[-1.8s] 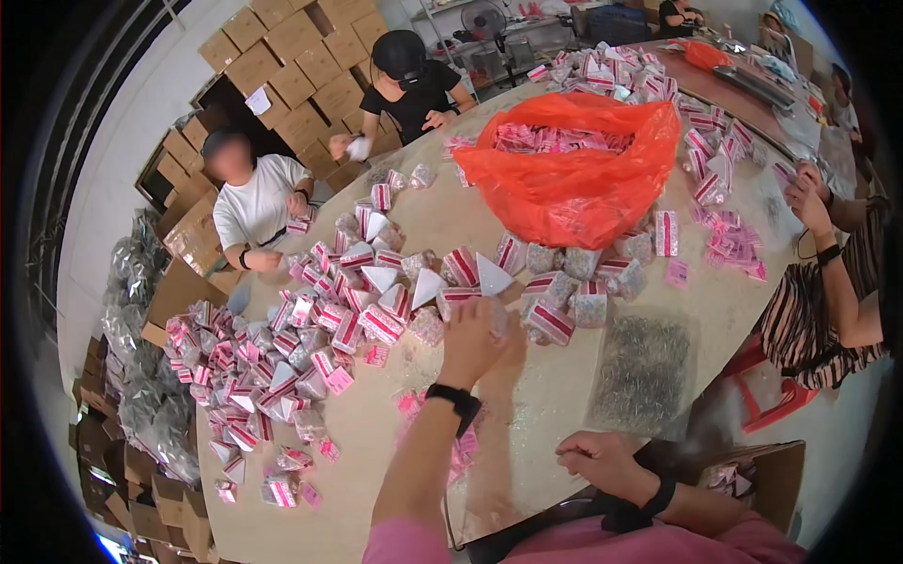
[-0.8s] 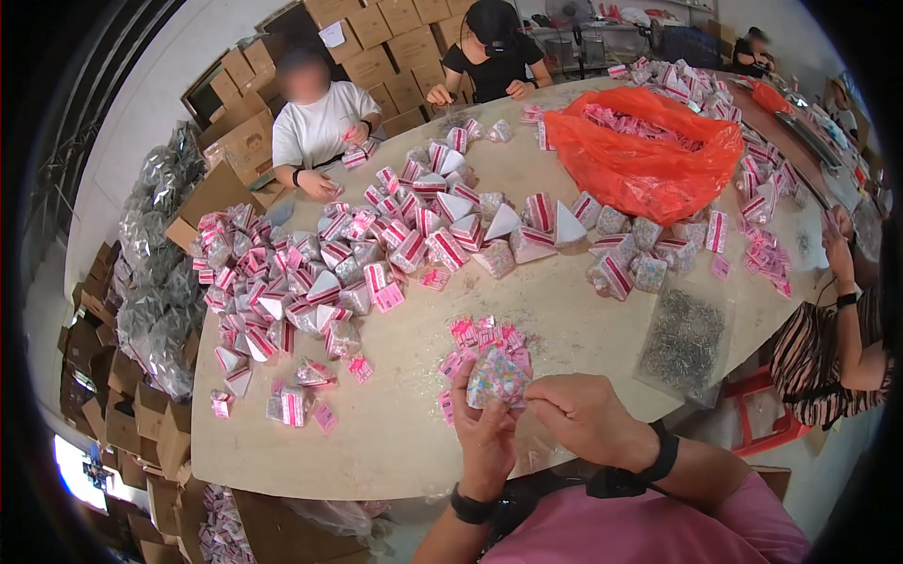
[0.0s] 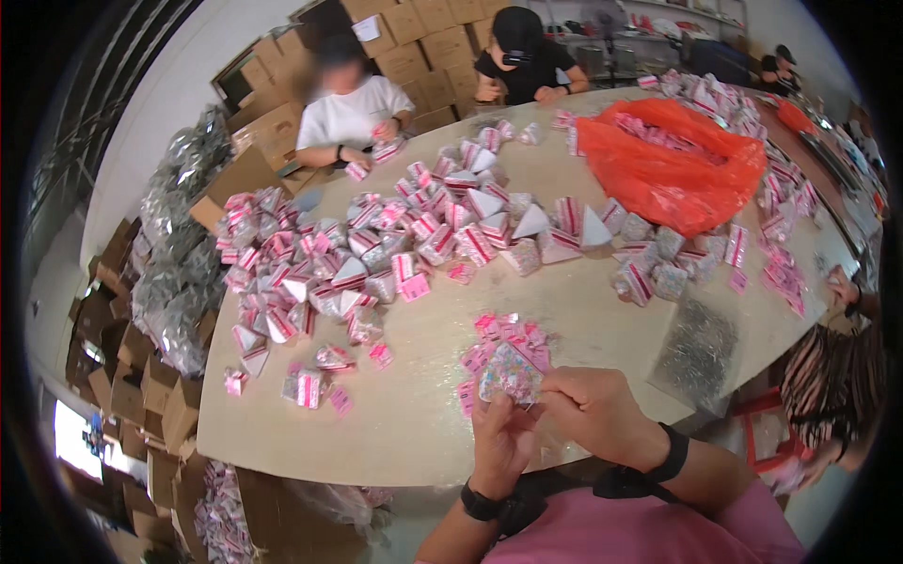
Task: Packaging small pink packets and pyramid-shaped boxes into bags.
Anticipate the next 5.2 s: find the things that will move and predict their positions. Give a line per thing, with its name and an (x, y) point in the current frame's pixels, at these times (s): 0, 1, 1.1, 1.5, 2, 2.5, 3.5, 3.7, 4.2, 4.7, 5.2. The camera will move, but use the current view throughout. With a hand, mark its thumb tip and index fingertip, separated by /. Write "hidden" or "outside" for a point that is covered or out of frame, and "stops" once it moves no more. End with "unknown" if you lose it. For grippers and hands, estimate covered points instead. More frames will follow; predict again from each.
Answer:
pink glittery cake-slice ornament: (509, 375) (408, 394) (409, 394) (410, 394) (411, 397) (413, 398) (427, 393) (436, 387) (313, 315) (359, 303) (359, 303)
left hand: (501, 392)/(498, 362) (415, 409)/(392, 387) (416, 409)/(392, 387) (423, 407)/(390, 391) (425, 414)/(390, 394) (433, 411)/(389, 394) (451, 409)/(399, 389) (463, 400)/(417, 383) (302, 331)/(303, 328) (491, 389)/(486, 374) (504, 394)/(495, 377)
right hand: (549, 394)/(552, 396) (432, 407)/(444, 408) (432, 407)/(444, 408) (440, 405)/(441, 406) (440, 404)/(442, 403) (443, 404)/(447, 404) (452, 397)/(457, 385) (455, 388)/(462, 380) (788, 430)/(770, 426) (839, 410)/(824, 423) (695, 370)/(696, 363)

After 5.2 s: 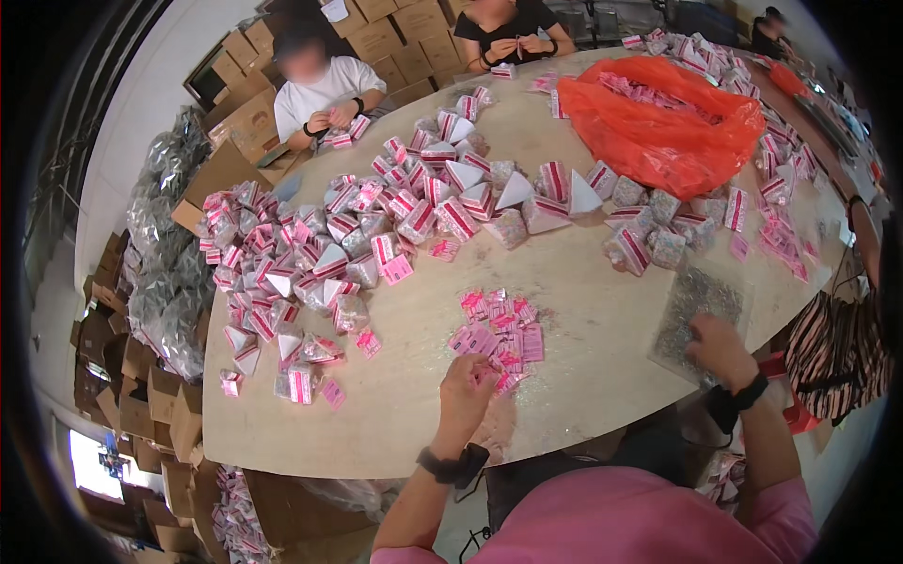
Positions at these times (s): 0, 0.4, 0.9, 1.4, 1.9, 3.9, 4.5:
small pink tag packet: hidden hidden (464, 325) (476, 324) (475, 336) (504, 369) (514, 377)
left hand: (495, 377)/(485, 359) (489, 354)/(468, 320) (477, 334)/(449, 298) (485, 335)/(466, 305) (461, 329)/(476, 311) (492, 365)/(507, 348) (496, 370)/(519, 351)
right hand: (696, 342)/(698, 334) (689, 338)/(691, 327) (698, 329)/(691, 316) (704, 318)/(704, 322) (709, 326)/(706, 303) (702, 320)/(695, 318) (659, 327)/(654, 333)

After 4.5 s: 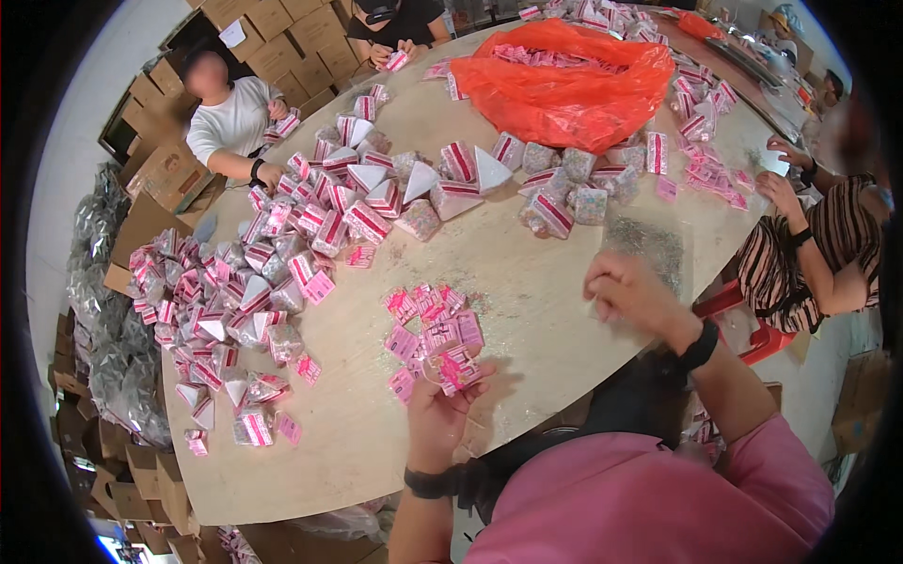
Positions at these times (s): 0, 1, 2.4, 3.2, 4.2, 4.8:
pink glittery cake-slice ornament: (418, 220) (418, 220) (418, 220) (418, 220) (417, 228) (402, 327)
small pink tag packet: (456, 371) (483, 367) hidden hidden hidden hidden
left hand: (434, 368)/(454, 343) (491, 371)/(472, 345) (500, 402)/(493, 365) (472, 383)/(476, 400) (418, 215)/(392, 224) (415, 348)/(399, 318)
right hand: (595, 286)/(592, 293) (506, 350)/(504, 349) (500, 394)/(503, 398) (492, 394)/(489, 385) (543, 370)/(542, 370) (475, 354)/(464, 340)

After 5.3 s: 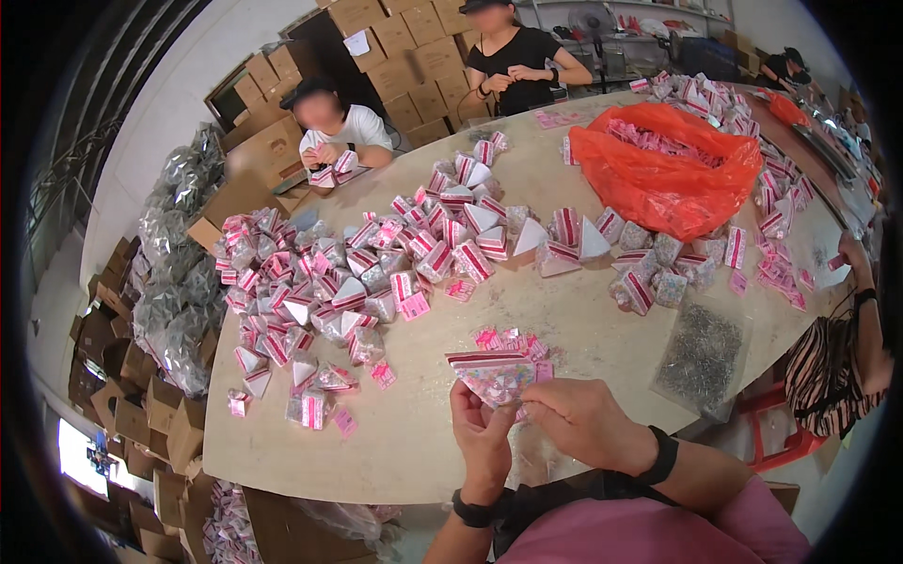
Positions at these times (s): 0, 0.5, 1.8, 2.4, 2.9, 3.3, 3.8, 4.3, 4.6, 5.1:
pink glittery cake-slice ornament: (492, 378) (495, 386) (503, 383) (501, 385) (500, 394) (499, 397) (497, 397) (497, 395) (496, 400) (488, 407)
left hand: (513, 403)/(479, 369) (517, 406)/(471, 371) (508, 412)/(496, 373) (507, 415)/(492, 375) (509, 421)/(493, 382) (505, 426)/(496, 386) (501, 428)/(498, 385) (480, 408)/(508, 392) (474, 404)/(502, 387) (474, 413)/(485, 391)
right hand: (534, 409)/(528, 400) (540, 412)/(534, 405) (528, 411)/(527, 406) (526, 417)/(525, 415) (527, 426)/(528, 426) (523, 432)/(525, 431) (519, 438)/(519, 437) (513, 445)/(508, 441) (519, 440)/(513, 439) (525, 425)/(521, 420)

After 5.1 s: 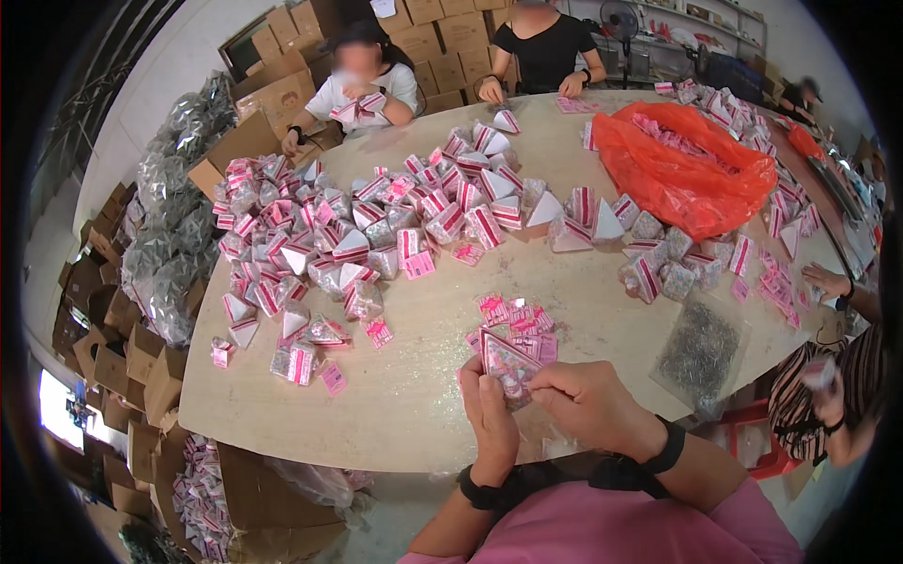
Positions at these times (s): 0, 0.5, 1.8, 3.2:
left hand: (483, 376)/(493, 356) (488, 374)/(490, 355) (524, 385)/(499, 363) (528, 393)/(462, 368)

